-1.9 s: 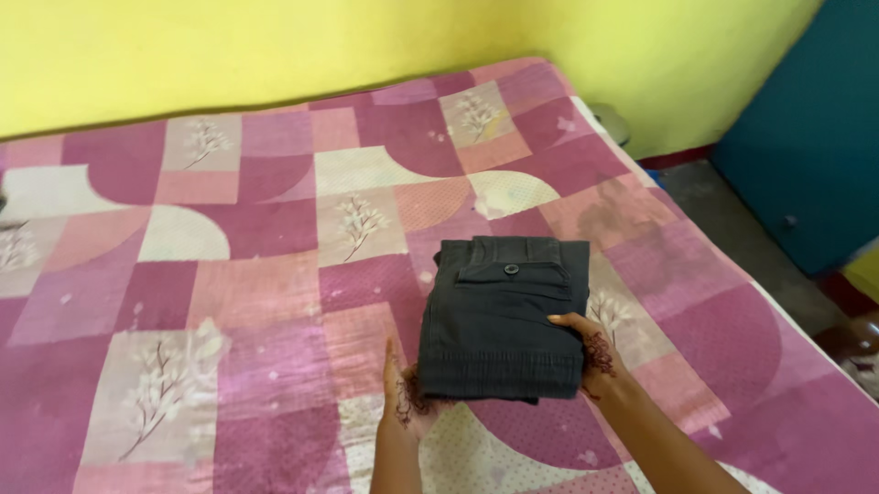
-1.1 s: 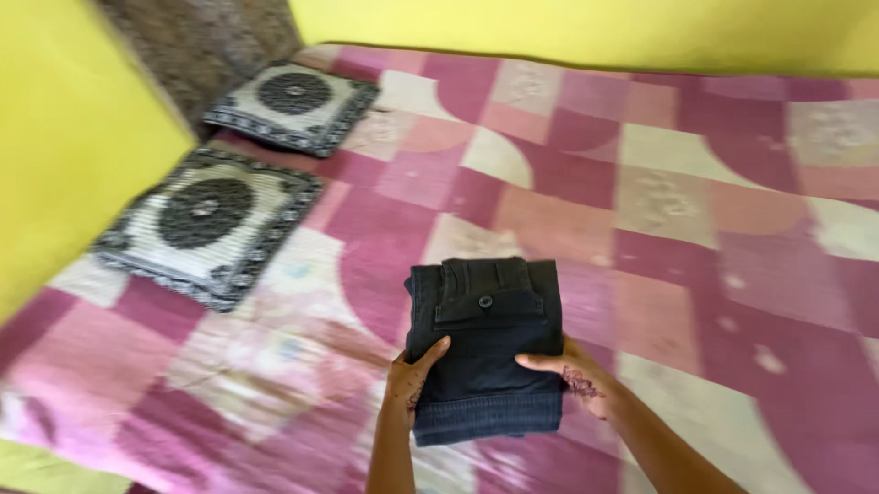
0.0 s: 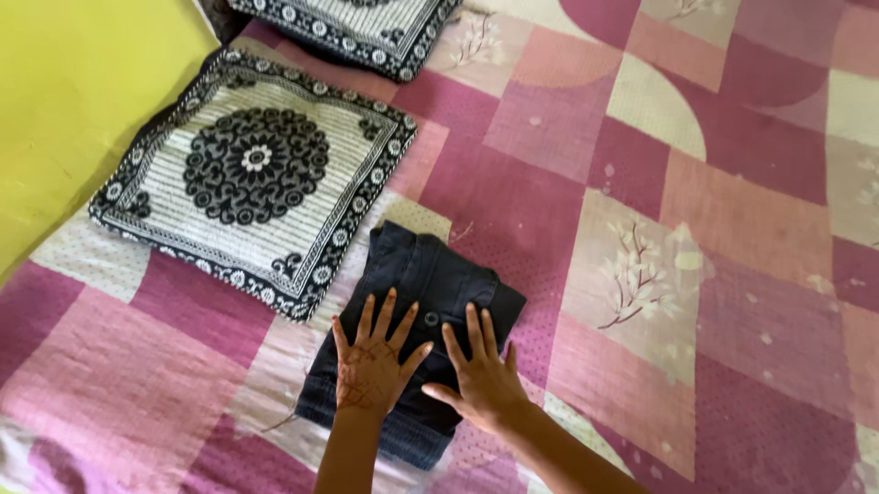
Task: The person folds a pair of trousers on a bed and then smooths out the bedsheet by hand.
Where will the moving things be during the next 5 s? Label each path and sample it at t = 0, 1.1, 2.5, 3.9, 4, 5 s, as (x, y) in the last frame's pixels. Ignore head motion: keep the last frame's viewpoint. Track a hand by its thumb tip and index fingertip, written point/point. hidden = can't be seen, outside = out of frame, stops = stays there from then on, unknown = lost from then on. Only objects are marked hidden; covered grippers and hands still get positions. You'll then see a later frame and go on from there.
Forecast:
dark grey cargo trousers: (412, 343) (443, 424) hidden hidden hidden hidden
left hand: (427, 348)/(412, 303) outside outside unknown
right hand: (424, 391)/(447, 323) outside/(282, 467) outside unknown

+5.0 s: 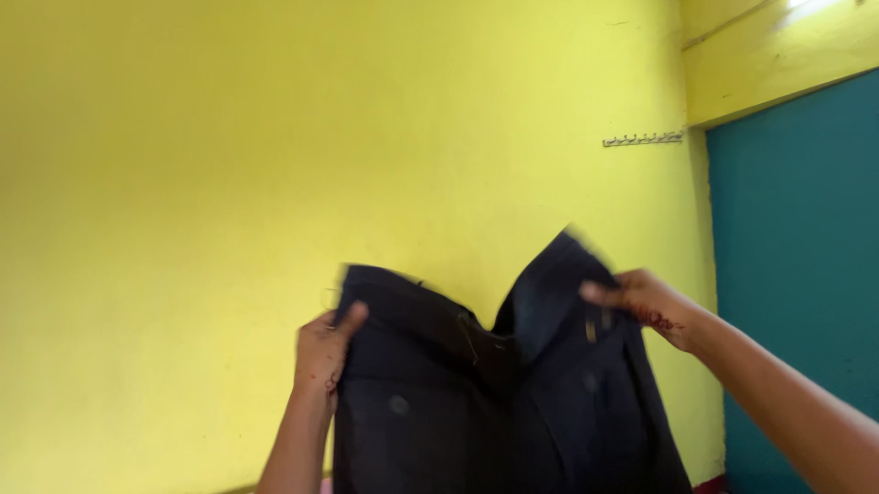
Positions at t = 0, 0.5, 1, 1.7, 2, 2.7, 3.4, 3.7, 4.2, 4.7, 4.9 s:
navy blue cargo trousers: (497, 405) (512, 399) (566, 364) (450, 421) outside outside outside outside outside outside outside
left hand: (361, 304)/(362, 312) (394, 348)/(385, 359) (446, 284)/(432, 295) (338, 376)/(334, 377) outside outside outside outside outside outside outside
right hand: (592, 276)/(597, 288) (602, 317)/(600, 331) (647, 263)/(649, 281) (530, 432)/(527, 415) outside outside outside outside outside outside outside

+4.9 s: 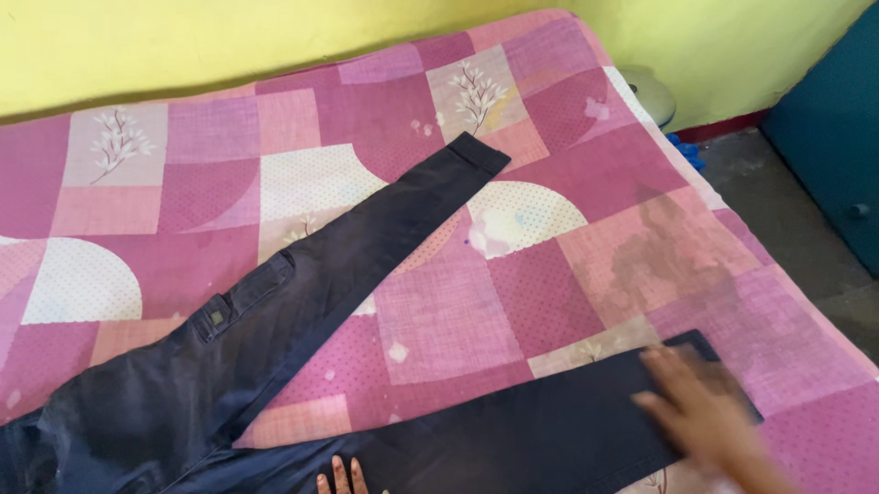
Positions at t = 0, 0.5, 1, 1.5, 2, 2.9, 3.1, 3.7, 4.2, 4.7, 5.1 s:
navy blue cargo trousers: (282, 467) (282, 467) (282, 467) (282, 467) (282, 467) (282, 467) (282, 467) (254, 368) (301, 441) (397, 450) (403, 455)
left hand: (403, 473)/(373, 435) (513, 442)/(503, 404) outside outside outside/(187, 455) (175, 408)/(147, 371) (178, 403)/(151, 370) (103, 388)/(83, 364) outside outside outside
right hand: (642, 405)/(644, 352) (522, 433)/(522, 390) (551, 420)/(547, 383) outside (406, 386)/(420, 360) (384, 220)/(392, 185) (352, 245)/(310, 219) (447, 219)/(445, 207) (533, 306)/(526, 288) (591, 464)/(570, 423) (552, 412)/(558, 377)

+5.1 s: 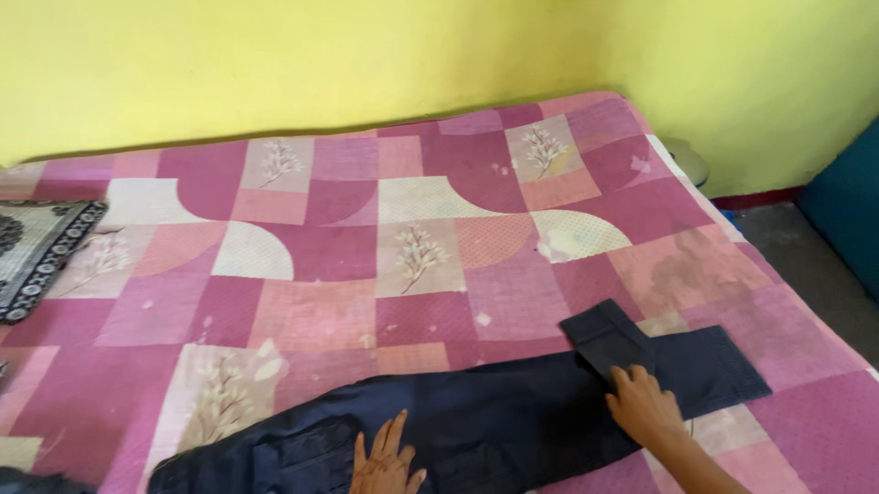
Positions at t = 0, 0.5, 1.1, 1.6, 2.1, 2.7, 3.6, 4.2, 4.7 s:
navy blue cargo trousers: (474, 425) (512, 424) (508, 423) (475, 426) stops
left hand: (419, 475)/(407, 457) (473, 389)/(471, 370) (478, 377)/(468, 350) (493, 404)/(468, 373) (557, 403)/(536, 367) (398, 457)/(374, 421) outside/(302, 464) (281, 447)/(265, 415) outside/(319, 454)
right hand: (609, 397)/(615, 369) (701, 375)/(718, 357) (751, 385)/(787, 384) (560, 406)/(555, 365) (609, 390)/(611, 357) (626, 402)/(626, 367) (470, 457)/(472, 410) (387, 405)/(391, 361) outside/(331, 460)

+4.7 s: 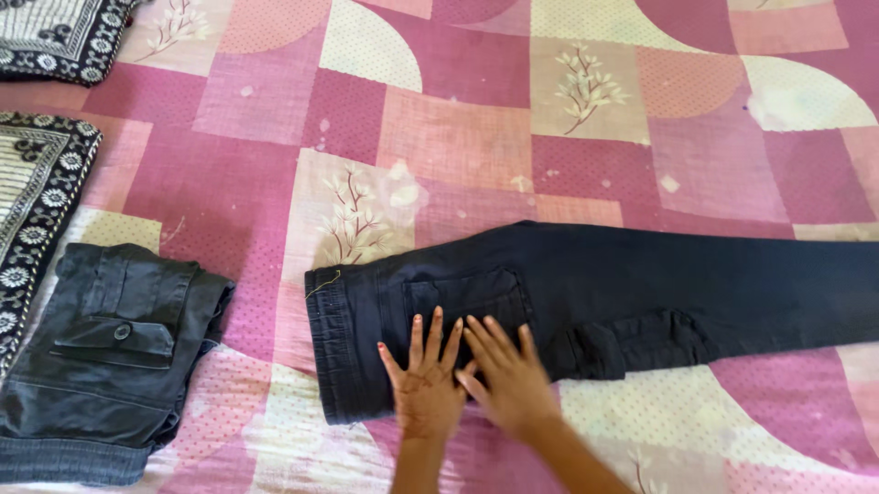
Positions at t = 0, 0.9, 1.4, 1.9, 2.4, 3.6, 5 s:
navy blue cargo trousers: (604, 302) (604, 302) (604, 302) (604, 302) (621, 309) (532, 315) (565, 317)
left hand: (469, 363)/(455, 319) (610, 369)/(581, 319) (661, 309)/(634, 271) (734, 313)/(707, 269) (792, 342)/(751, 295) (642, 317)/(587, 297) (696, 323)/(665, 281)
right hand: (463, 376)/(471, 327) (624, 369)/(625, 325) (841, 314)/(853, 286) (842, 300)/(860, 253) outside (755, 350)/(756, 308) (750, 310)/(751, 278)

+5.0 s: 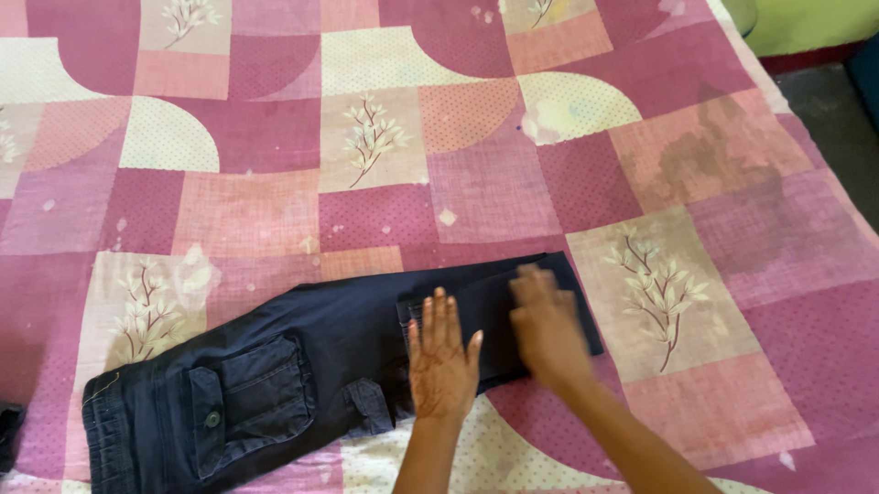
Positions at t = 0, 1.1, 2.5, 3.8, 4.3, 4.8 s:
navy blue cargo trousers: (343, 357) (342, 355) (291, 381) (291, 395) (305, 374) (234, 396)
left hand: (476, 337)/(445, 301) (476, 371)/(449, 327) (404, 336)/(389, 307) (430, 390)/(401, 351) (409, 369)/(402, 353) (248, 346)/(303, 341)
right hand: (520, 314)/(520, 283) (566, 328)/(581, 314) (439, 384)/(443, 342) (450, 391)/(483, 332) (462, 353)/(473, 338) (270, 423)/(303, 391)

